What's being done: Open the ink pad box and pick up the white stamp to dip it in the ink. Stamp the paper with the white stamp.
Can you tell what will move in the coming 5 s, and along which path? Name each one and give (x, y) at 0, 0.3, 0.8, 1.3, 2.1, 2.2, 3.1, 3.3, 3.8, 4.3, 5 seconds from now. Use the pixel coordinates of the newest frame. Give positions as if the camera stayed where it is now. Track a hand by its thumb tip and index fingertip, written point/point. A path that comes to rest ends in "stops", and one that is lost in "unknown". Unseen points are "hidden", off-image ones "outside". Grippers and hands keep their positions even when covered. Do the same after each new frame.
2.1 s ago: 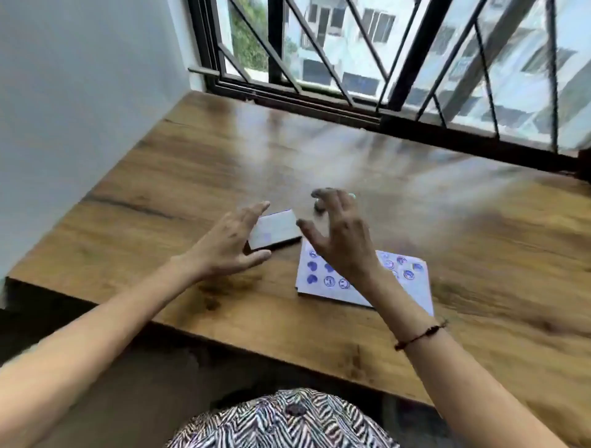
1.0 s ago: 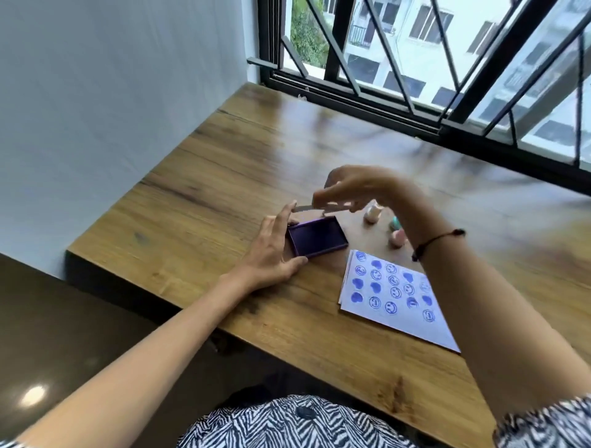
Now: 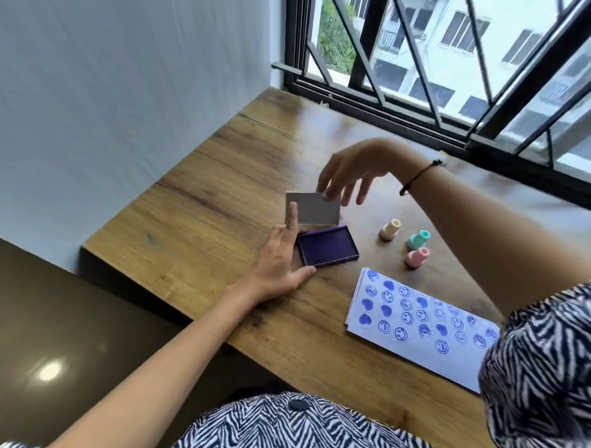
white stamp: (390, 230) (390, 230) (363, 223) (325, 245) (318, 246) (317, 247) (421, 256) (482, 338) (468, 356) (454, 354) (577, 367)
white stamp cap: hidden hidden hidden (316, 245) (289, 248) (289, 248) (360, 298) (424, 361) (433, 365) stops
left hand: (316, 268)/(289, 201) (315, 269)/(292, 202) (316, 252)/(312, 227) (321, 251)/(321, 232) (290, 252)/(292, 247) (290, 252)/(292, 245) (363, 305)/(365, 287) (420, 368)/(428, 348) (435, 368)/(438, 349) stops
right hand: (326, 201)/(319, 199) (345, 195)/(336, 191) (356, 227)/(357, 223) (323, 245)/(321, 243) (322, 239)/(318, 241) (324, 242)/(318, 240) (414, 253)/(419, 249) (471, 331)/(477, 324) (470, 351)/(468, 343) (459, 349)/(453, 336) (563, 351)/(570, 353)

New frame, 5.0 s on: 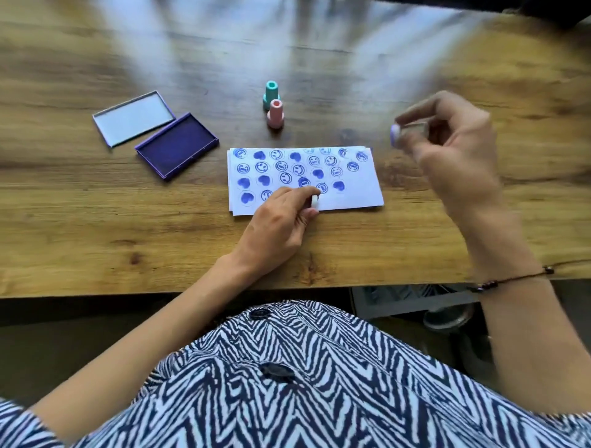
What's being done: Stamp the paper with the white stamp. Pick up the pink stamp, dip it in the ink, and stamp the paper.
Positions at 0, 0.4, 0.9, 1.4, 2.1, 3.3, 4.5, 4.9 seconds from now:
white stamp: (406, 134) (347, 183) (324, 176) (289, 150) (253, 122) stops
pink stamp: (275, 114) (275, 114) (275, 114) (268, 119) (256, 128) hidden (316, 190) (304, 198)
white stamp cap: (315, 201) (310, 186) (309, 177) hidden hidden hidden hidden hidden
pink stamp cap: hidden hidden hidden hidden (243, 134) (162, 178) (276, 179) (274, 178)
left hand: (313, 205)/(315, 187) (310, 189)/(317, 171) (321, 173)/(309, 178) (216, 131)/(224, 143) (233, 148)/(229, 138) (163, 176)/(166, 176) (277, 184)/(276, 178) (276, 183)/(273, 176)
right hand: (394, 127)/(397, 124) (336, 184)/(344, 172) (309, 173)/(317, 167) (259, 119)/(251, 109) (262, 124)/(262, 119) (166, 137)/(159, 141) (311, 185)/(307, 182) (302, 188)/(302, 185)

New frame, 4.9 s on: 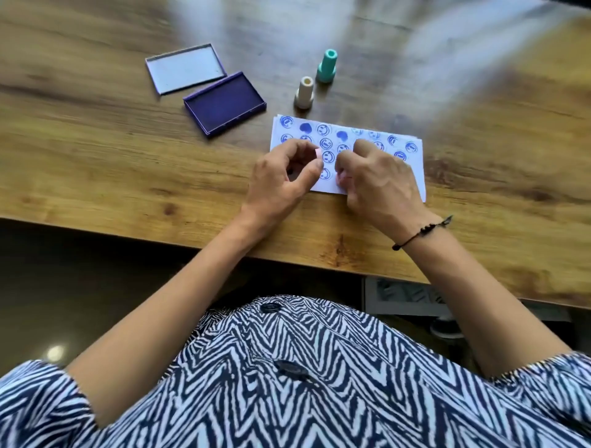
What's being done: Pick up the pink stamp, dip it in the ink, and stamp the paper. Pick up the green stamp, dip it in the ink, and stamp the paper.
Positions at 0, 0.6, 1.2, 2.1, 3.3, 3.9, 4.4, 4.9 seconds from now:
pink stamp: (343, 180) (341, 181) (397, 145) (351, 157) (328, 104) stops
green stamp: (327, 66) (327, 66) (327, 66) (327, 66) (320, 49) (236, 76) (213, 107) (210, 100)
pink stamp cap: (319, 153) (321, 160) (323, 163) (336, 158) hidden hidden hidden hidden
green stamp cap: hidden hidden hidden hidden (312, 55) (208, 84) (188, 114) (194, 116)
left hand: (320, 158)/(318, 152) (323, 163)/(320, 158) (325, 167)/(324, 160) (334, 161)/(340, 155) (277, 71)/(278, 59) (212, 90)/(215, 85) (192, 118)/(191, 109) (198, 121)/(192, 110)
right hand: (345, 169)/(344, 166) (348, 173)/(340, 172) (389, 141)/(385, 136) (336, 153)/(347, 148) (317, 36)/(319, 38) (234, 79)/(224, 70) (217, 102)/(207, 93) (210, 101)/(202, 97)

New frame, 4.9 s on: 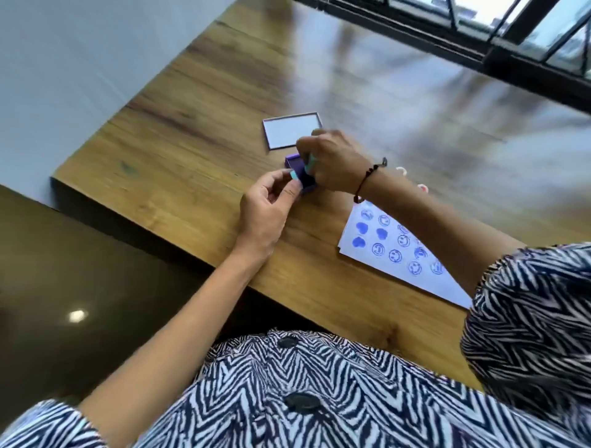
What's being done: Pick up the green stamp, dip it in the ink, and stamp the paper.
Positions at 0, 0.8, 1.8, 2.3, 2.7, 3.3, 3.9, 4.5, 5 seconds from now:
green stamp: (310, 163) (422, 165) (455, 287) (491, 280) (482, 283) (484, 279) (513, 278) (553, 304) (505, 273)
green stamp cap: (295, 176) (349, 195) (442, 237) (442, 239) (442, 240) (443, 239) (444, 243) (443, 243) (453, 249)
left hand: (297, 181)/(295, 170) (351, 204)/(350, 186) (445, 242)/(440, 231) (445, 244)/(441, 231) (445, 245)/(440, 232) (446, 245)/(442, 229) (446, 251)/(442, 235) (445, 250)/(440, 234) (451, 253)/(463, 240)
right hand: (311, 165)/(304, 159) (409, 173)/(410, 154) (441, 283)/(446, 272) (482, 278)/(484, 266) (486, 278)/(478, 269) (486, 281)/(474, 272) (508, 275)/(492, 264) (535, 293)/(531, 278) (474, 257)/(486, 247)

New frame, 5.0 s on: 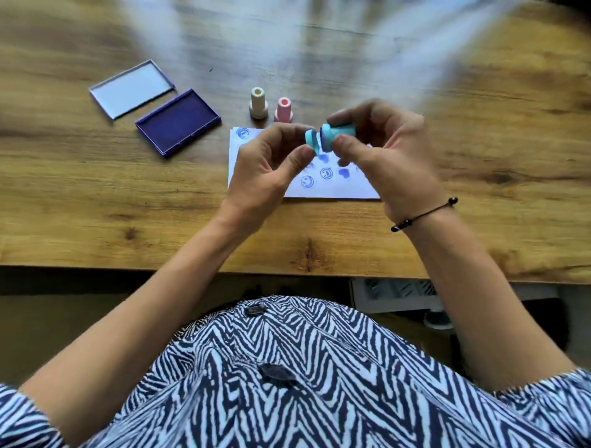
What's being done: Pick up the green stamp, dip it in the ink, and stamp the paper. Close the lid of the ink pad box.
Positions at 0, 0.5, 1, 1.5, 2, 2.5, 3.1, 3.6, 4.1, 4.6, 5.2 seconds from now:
white ink pad lid: (132, 90) (132, 90) (132, 90) (132, 90) (132, 90) (128, 101) (127, 51) (171, 101) (175, 121) stops
green stamp: (337, 136) (299, 110) (295, 116) (304, 99) stops
green stamp cap: (312, 141) (282, 114) (281, 122) hidden hidden hidden hidden hidden hidden hidden hidden
left hand: (313, 146)/(316, 129) (282, 114)/(286, 116) (277, 118)/(289, 130) (234, 110)/(249, 113) (182, 121)/(183, 111) (140, 132)/(136, 126) (110, 69)/(97, 63) (128, 109)/(131, 103) (158, 146)/(85, 74) (160, 154)/(97, 79) (161, 161)/(103, 85)
right hand: (331, 140)/(330, 124) (294, 114)/(291, 100) (293, 121)/(288, 111) (311, 92)/(297, 93) (280, 36)/(269, 39) (64, 98)/(121, 59) (83, 22)/(128, 9) (156, 118)/(188, 76) (148, 141)/(203, 97) (147, 142)/(197, 108) (158, 153)/(192, 115)

